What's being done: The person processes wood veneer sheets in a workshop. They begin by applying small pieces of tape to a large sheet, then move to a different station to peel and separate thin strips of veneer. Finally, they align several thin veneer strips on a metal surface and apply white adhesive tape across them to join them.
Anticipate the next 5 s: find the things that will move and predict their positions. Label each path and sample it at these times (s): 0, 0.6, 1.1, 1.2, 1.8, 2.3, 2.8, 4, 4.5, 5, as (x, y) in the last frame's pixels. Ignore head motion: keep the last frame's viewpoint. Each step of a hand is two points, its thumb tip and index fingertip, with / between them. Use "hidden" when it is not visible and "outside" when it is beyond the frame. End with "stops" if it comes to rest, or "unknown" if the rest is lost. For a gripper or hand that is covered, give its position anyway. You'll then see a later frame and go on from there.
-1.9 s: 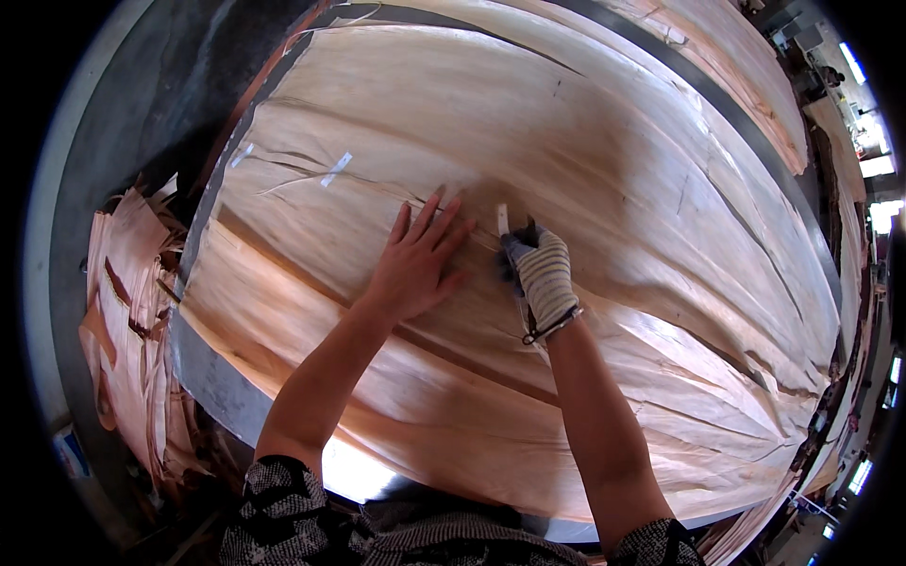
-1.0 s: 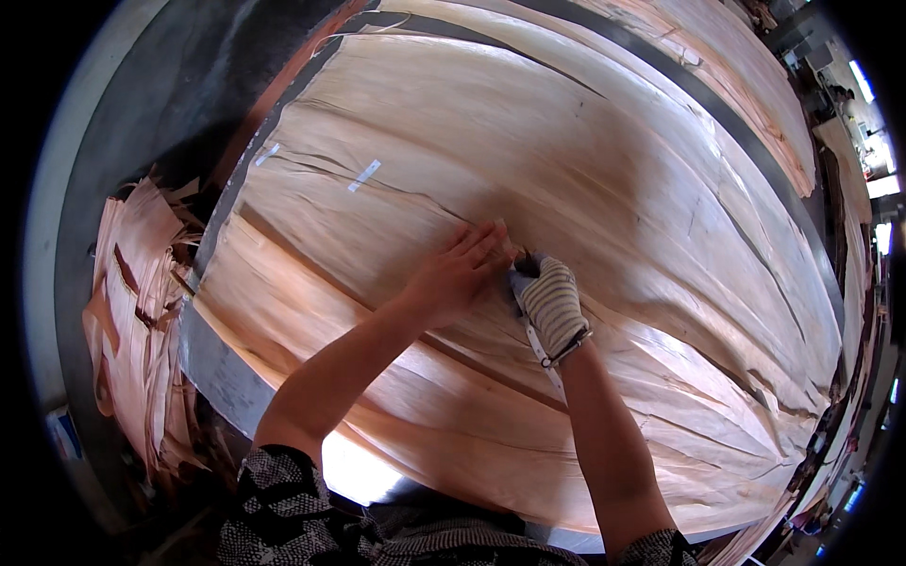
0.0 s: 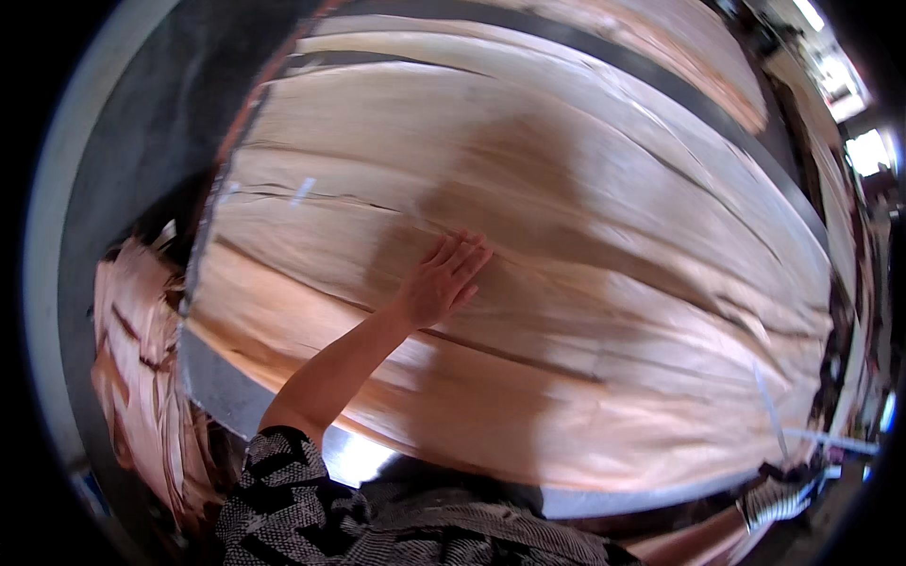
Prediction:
large pale wood veneer sheet: (495, 262) (495, 262) (495, 262) (495, 262) (495, 262) (495, 262) (495, 262) (709, 366) (711, 355) (710, 349)
white adhesive tape strip: (769, 410) (671, 383) (587, 265) (587, 258) (588, 324) (643, 391) (688, 332) (687, 551) (722, 508) (735, 475)
flat black knife: (776, 471) (700, 395) (591, 300) (592, 300) (584, 297) hidden hidden (675, 556) (707, 522) (767, 455)
left hand: (473, 289)/(488, 252) (559, 302)/(571, 264) (557, 307)/(573, 274) (555, 305)/(570, 271) (562, 291)/(576, 256) (558, 303)/(582, 279) (552, 296)/(575, 279) (630, 432)/(639, 424) (601, 465)/(609, 454) (703, 358)/(716, 334)
right hand: (809, 468)/(828, 466) (730, 359)/(728, 351) (587, 271)/(585, 271) (587, 265)/(585, 266) (571, 275)/(576, 279) (581, 282)/(589, 280) (683, 353)/(686, 342) (682, 555)/(684, 551) (719, 513)/(718, 510) (782, 432)/(781, 429)

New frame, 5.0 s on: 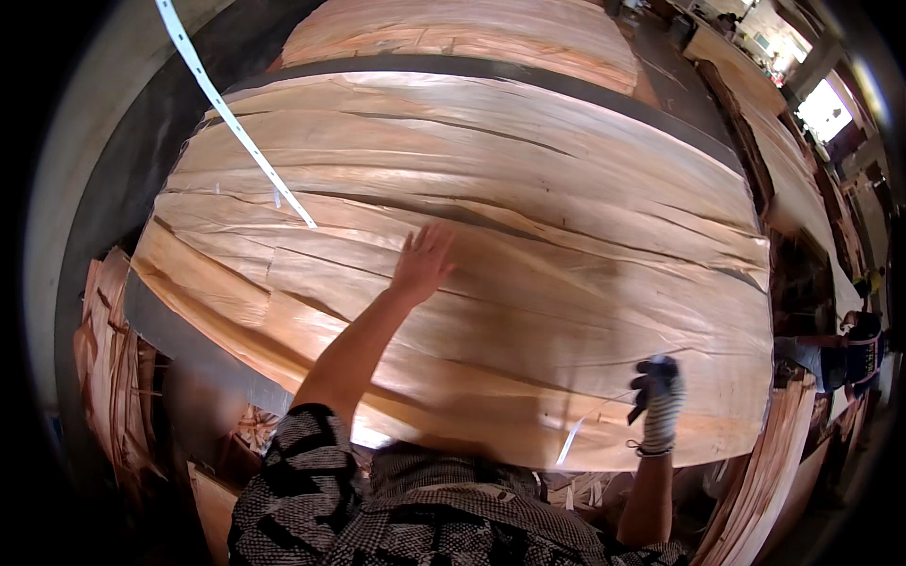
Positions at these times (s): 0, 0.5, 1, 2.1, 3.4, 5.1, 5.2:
large pale wood veneer sheet: (453, 255) (445, 245) (438, 236) (426, 237) stops
white adhesive tape strip: (572, 439) (722, 302) (564, 282) (447, 234) (469, 222) (522, 228) (523, 235)
flat black knife: (638, 406) (687, 345) (591, 283) (466, 252) (503, 220) (537, 274) (540, 281)
left hand: (449, 267)/(451, 234) (419, 234)/(421, 221) (434, 219)/(434, 209) (375, 222)/(378, 205) (377, 229)/(385, 208) (505, 258)/(507, 235) (482, 246)/(485, 230)
right hand: (656, 364)/(654, 360) (717, 308)/(719, 301) (590, 256)/(591, 253) (442, 210)/(442, 210) (490, 176)/(486, 178) (527, 238)/(528, 237) (524, 237)/(525, 240)

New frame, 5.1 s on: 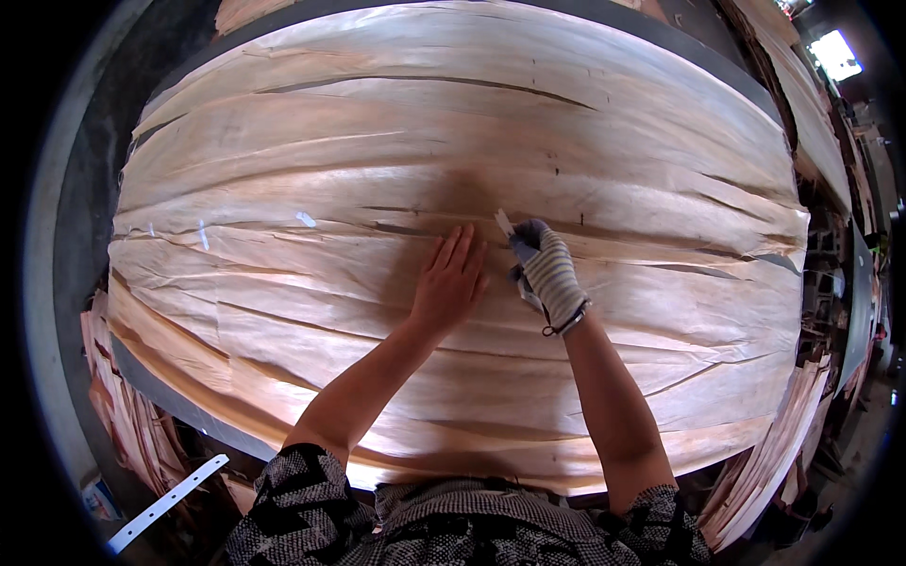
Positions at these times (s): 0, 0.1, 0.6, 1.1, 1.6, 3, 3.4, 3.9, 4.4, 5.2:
white adhesive tape strip: (505, 225) (507, 232) (515, 230) (516, 230) (518, 205) (486, 220) (501, 240) (517, 292) (684, 324) (645, 499)
flat black knife: (529, 290) (533, 297) (560, 296) (550, 304) (548, 294) (522, 270) (515, 275) (568, 317) (650, 387) (648, 527)
left hand: (484, 276)/(482, 242) (450, 262)/(451, 239) (432, 253)/(434, 239) (455, 263)/(471, 242) (472, 280)/(485, 250) (478, 267)/(482, 227) (483, 254)/(489, 219) (489, 280)/(501, 256) (540, 317)/(546, 278) (600, 498)/(609, 486)
right hand: (513, 239)/(514, 236) (508, 237)/(510, 238) (515, 233)/(518, 237) (517, 234)/(520, 240) (521, 219)/(518, 215) (494, 230)/(501, 237) (506, 255)/(519, 257) (514, 257)/(520, 253) (696, 328)/(695, 313) (686, 501)/(687, 497)

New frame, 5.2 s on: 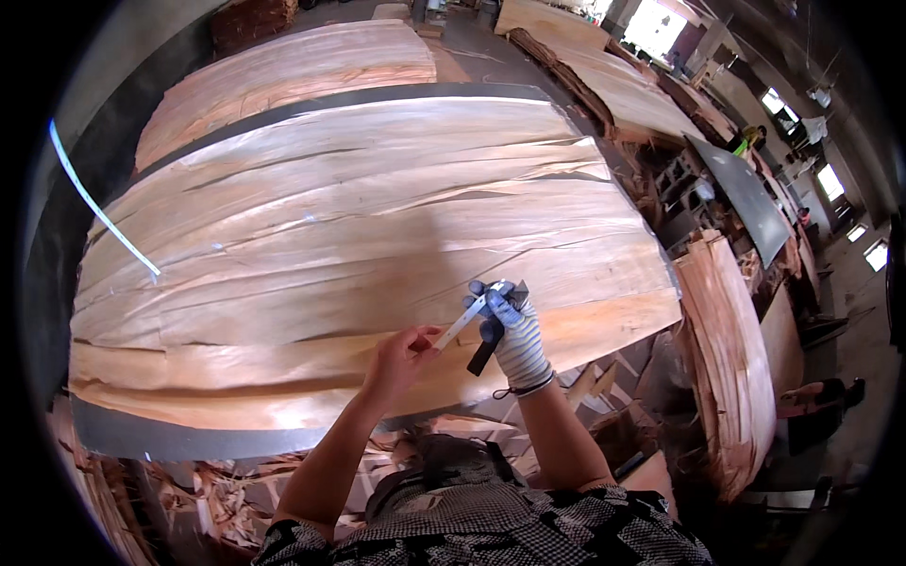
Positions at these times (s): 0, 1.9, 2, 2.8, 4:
white adhesive tape strip: (464, 320) (533, 190) (527, 188) (466, 200) (486, 201)
flat black knife: (488, 344) (555, 210) (550, 208) (491, 213) (525, 221)
left hand: (435, 350)/(434, 333) (509, 222)/(498, 204) (501, 221)/(491, 203) (455, 234)/(449, 213) (465, 224)/(457, 202)
right hand: (492, 291)/(491, 289) (543, 195)/(536, 189) (536, 193)/(528, 185) (471, 199)/(472, 204) (492, 201)/(493, 204)

